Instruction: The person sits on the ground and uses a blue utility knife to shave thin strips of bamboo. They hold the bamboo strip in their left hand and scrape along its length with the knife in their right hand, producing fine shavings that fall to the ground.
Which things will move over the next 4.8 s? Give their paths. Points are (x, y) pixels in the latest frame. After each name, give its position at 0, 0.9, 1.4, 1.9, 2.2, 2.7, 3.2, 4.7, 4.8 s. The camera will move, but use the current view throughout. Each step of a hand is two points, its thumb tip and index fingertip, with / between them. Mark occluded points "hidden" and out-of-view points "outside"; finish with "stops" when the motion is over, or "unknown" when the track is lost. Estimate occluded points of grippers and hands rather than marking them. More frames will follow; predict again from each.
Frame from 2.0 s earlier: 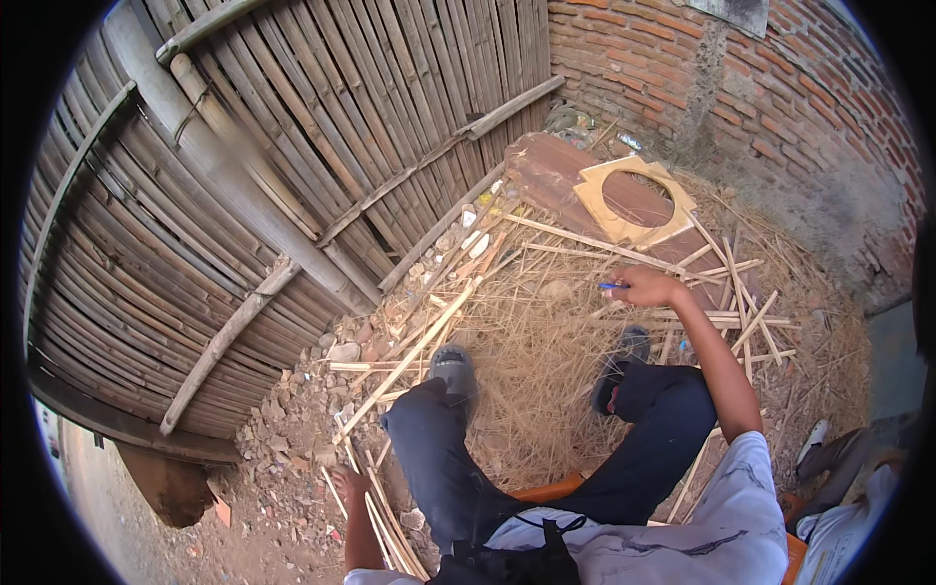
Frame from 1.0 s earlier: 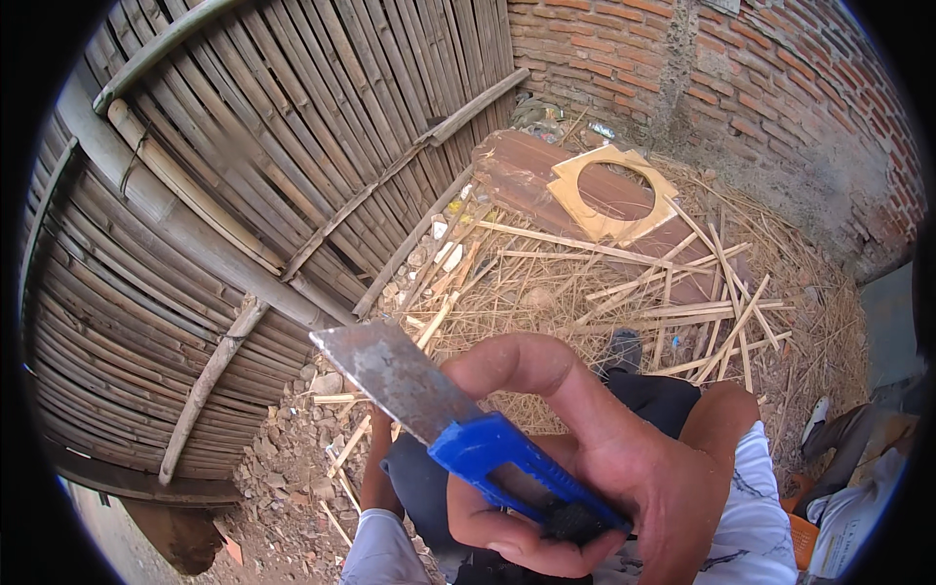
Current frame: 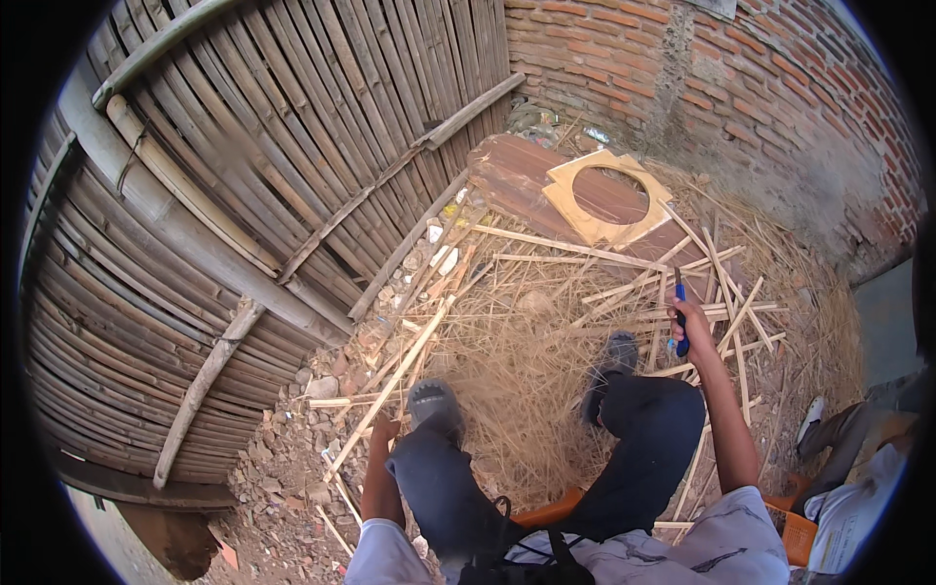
blue utility knife: (680, 310) (643, 432) (637, 438) (612, 385) (594, 386) (580, 331) (571, 338) (574, 248) (527, 232)
left hand: (404, 424)/(386, 415) (406, 352)/(397, 324) (458, 386)/(450, 360) (454, 394)/(445, 369) (453, 395)/(444, 370) (451, 399)/(446, 374) (448, 400)/(444, 374) (463, 371)/(455, 338) (466, 357)/(451, 317)
right hand: (675, 303)/(668, 298) (622, 432)/(644, 430) (621, 443)/(633, 443) (605, 393)/(611, 387) (594, 392)/(598, 388) (590, 341)/(588, 324) (578, 348)/(575, 326) (564, 253)/(569, 242) (518, 237)/(526, 225)

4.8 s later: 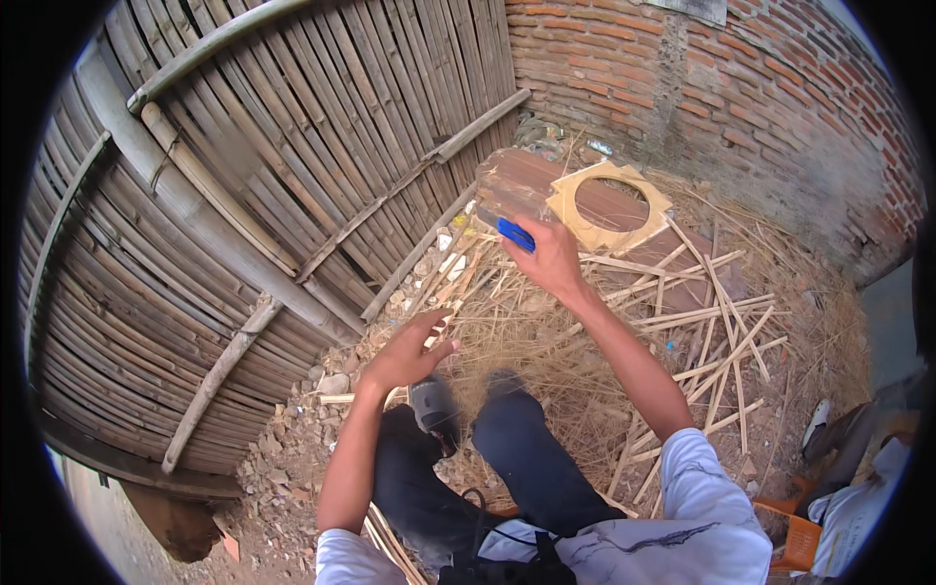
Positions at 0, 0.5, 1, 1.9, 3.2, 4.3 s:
blue utility knife: (513, 234) (454, 146) (608, 57) (641, 408) (603, 291) (576, 283)
long pale bamboo strip: (544, 278) (470, 240) (510, 147) (316, 361) (490, 386) (449, 349)
left hand: (460, 345)/(448, 311) (473, 325)/(440, 266) (469, 283)/(461, 264) (328, 345)/(341, 349) (432, 474)/(450, 483) (449, 408)/(445, 409)
right hand: (505, 238)/(513, 228) (408, 152)/(422, 149) (559, 39)/(549, 42) (634, 410)/(639, 408) (551, 310)/(546, 315) (541, 293)/(539, 295)

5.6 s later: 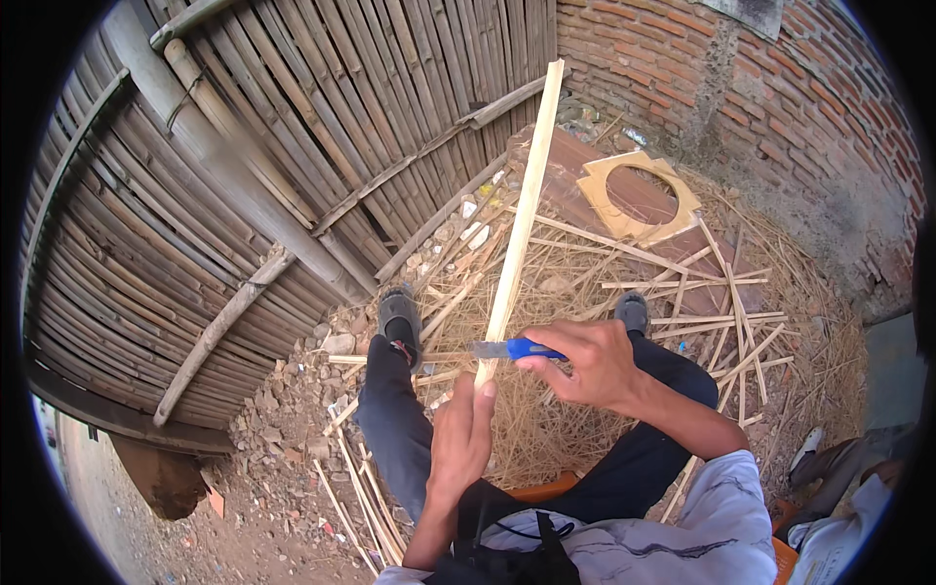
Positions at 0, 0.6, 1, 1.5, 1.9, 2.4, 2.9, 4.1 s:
blue utility knife: (526, 350) (601, 257) (538, 356) (539, 356) (540, 352) (635, 238) (557, 329) (621, 257)
long pale bamboo strip: (503, 300) (513, 326) (517, 318) (518, 310) (520, 311) (525, 341) (508, 313) (515, 323)
left hand: (487, 386)/(484, 391) (494, 401)/(491, 403) (506, 394)/(495, 390) (510, 387)/(499, 383) (508, 392)/(501, 390) (504, 424)/(497, 427) (491, 404)/(495, 406) (489, 406)/(497, 423)
right hand: (522, 365)/(528, 338) (592, 264)/(594, 246) (538, 366)/(540, 346) (533, 371)/(536, 346) (534, 368)/(539, 343) (616, 249)/(623, 240) (549, 340)/(553, 319) (613, 259)/(613, 257)

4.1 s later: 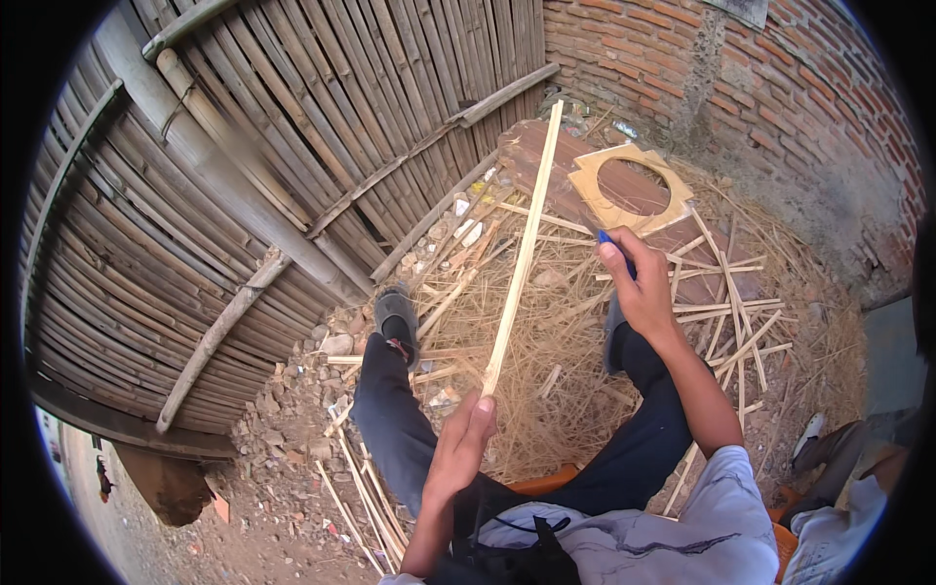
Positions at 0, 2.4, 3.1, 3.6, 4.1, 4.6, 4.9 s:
blue utility knife: (610, 246) (637, 206) (524, 353) (521, 352) (526, 336) (628, 215) (601, 248)
long pale bamboo strip: (507, 314) (490, 355) (493, 294) (501, 295) (500, 299) (517, 328) (491, 314)
left hand: (484, 397)/(494, 414) (465, 425)/(463, 431) (486, 385)/(494, 387) (488, 380)/(492, 380) (487, 381)/(487, 387) (490, 411)/(488, 417) (475, 393)/(475, 399)
right hand: (602, 247)/(602, 246) (622, 202)/(628, 200) (519, 371)/(522, 347) (514, 370)/(523, 345) (519, 351)/(524, 329) (614, 212)/(618, 214) (589, 248)/(595, 249)

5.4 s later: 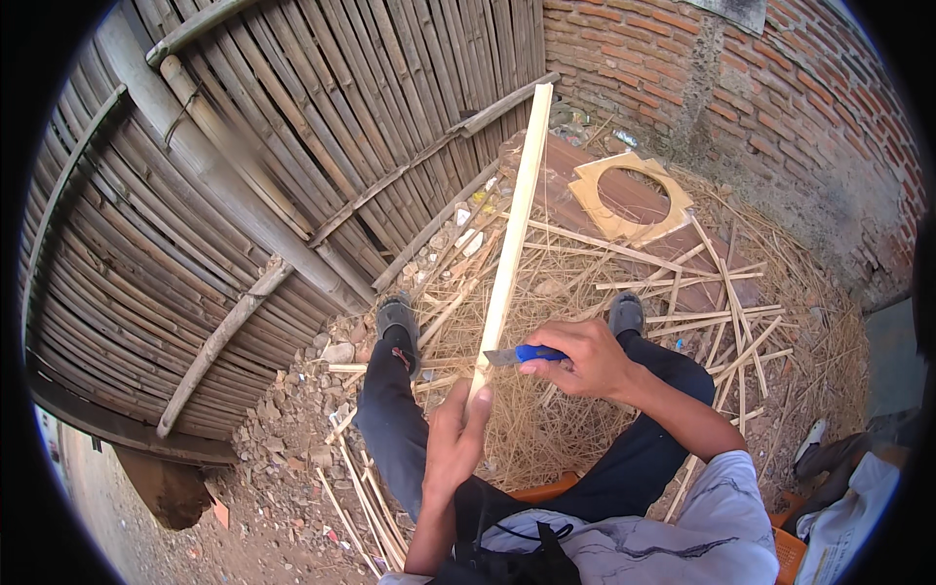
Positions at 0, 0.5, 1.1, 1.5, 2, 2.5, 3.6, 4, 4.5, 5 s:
blue utility knife: (531, 352) (523, 358) (587, 272) (589, 290) (521, 356) (522, 349) (578, 282) (524, 345) (515, 353) (517, 352)
left hand: (485, 391)/(485, 395) (494, 387)/(491, 385) (495, 402)/(496, 408) (477, 395)/(488, 419) (485, 385)/(493, 400) (491, 379)/(487, 391) (506, 378)/(496, 360) (502, 371)/(486, 356) (498, 362)/(496, 364) (511, 362)/(492, 363)
right hand: (522, 370)/(531, 347) (512, 375)/(522, 353) (565, 285)/(572, 277) (571, 296)/(579, 286) (513, 374)/(522, 350) (518, 356)/(522, 334) (557, 293)/(566, 278) (516, 360)/(523, 339) (511, 364)/(514, 347) (516, 367)/(516, 343)

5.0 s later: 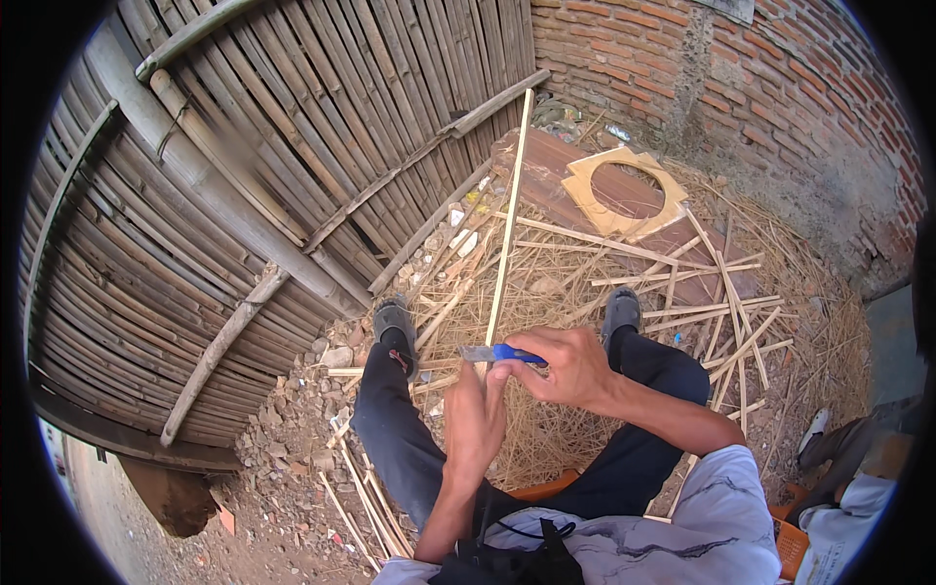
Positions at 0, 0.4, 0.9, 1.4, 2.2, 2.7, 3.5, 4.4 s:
blue utility knife: (507, 352) (535, 308) (562, 281) (593, 227) (561, 321) (526, 368) (569, 314) (538, 373)
long pale bamboo strip: (497, 297) (505, 305) (510, 320) (505, 349) (482, 343) (517, 322) (518, 346) (505, 338)
left hand: (502, 362)/(484, 363) (498, 374)/(487, 376) (480, 387)/(484, 407) (475, 418)/(476, 434) (478, 401)/(465, 401) (506, 391)/(503, 393) (498, 406)/(496, 414) (505, 404)/(481, 402)
right hand: (508, 367)/(506, 343) (527, 319)/(535, 303) (547, 285)/(557, 270) (578, 228)/(587, 221) (555, 333)/(565, 319) (518, 383)/(529, 360) (557, 325)/(569, 308) (529, 382)/(539, 361)

